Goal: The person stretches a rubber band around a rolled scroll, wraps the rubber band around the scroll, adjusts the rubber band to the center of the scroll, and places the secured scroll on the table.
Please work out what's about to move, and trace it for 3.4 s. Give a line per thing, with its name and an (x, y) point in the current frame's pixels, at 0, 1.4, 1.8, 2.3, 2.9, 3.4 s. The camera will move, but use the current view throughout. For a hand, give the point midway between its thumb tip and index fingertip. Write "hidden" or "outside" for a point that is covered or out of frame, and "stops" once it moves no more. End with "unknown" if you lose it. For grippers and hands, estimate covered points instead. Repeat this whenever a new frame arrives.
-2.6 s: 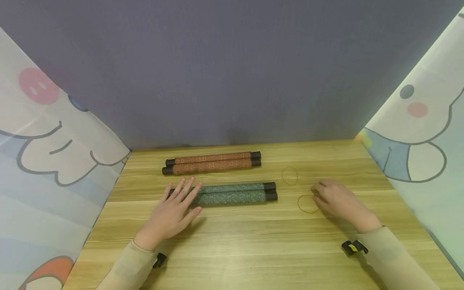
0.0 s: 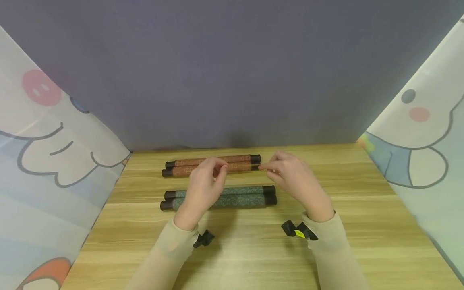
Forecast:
yellow rubber band: (243, 168) (259, 186) (261, 183) (265, 176) (272, 172) (278, 174)
left hand: (225, 169) (257, 189) (258, 188) (255, 185) (246, 181) (219, 192)
right hand: (263, 171) (247, 182) (249, 181) (256, 175) (264, 168) (265, 175)

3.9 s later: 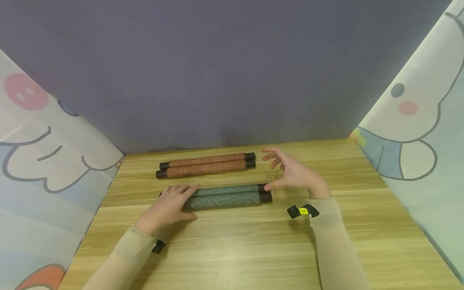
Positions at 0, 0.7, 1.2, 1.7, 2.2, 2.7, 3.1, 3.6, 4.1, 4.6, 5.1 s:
green patterned rolled scroll: (215, 197) (207, 197) (199, 179) (206, 174) (215, 176) (216, 180) (216, 188) (219, 190) (219, 186) stops
yellow rubber band: (276, 172) (278, 169) (280, 166) (277, 166) (270, 168) (266, 171) (269, 185) (271, 191) (269, 183) stops
left hand: (196, 204) (188, 200) (175, 184) (185, 181) (193, 183) (197, 185) (196, 189) stops
right hand: (263, 170) (270, 168) (271, 164) (267, 166) (261, 167) (257, 169) (263, 164) (264, 166) (264, 170) (263, 168) (259, 166)

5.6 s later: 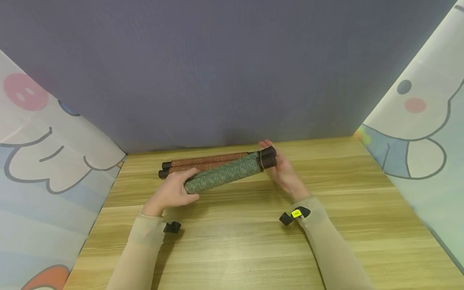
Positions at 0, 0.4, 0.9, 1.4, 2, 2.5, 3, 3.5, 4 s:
yellow rubber band: (261, 160) (258, 159) (259, 164) (259, 172) (263, 171) (262, 170) (264, 170) (265, 171) hidden
right hand: (270, 151) (262, 162) (258, 167) (251, 175) (262, 173) (259, 174) (264, 171) (266, 172) unknown

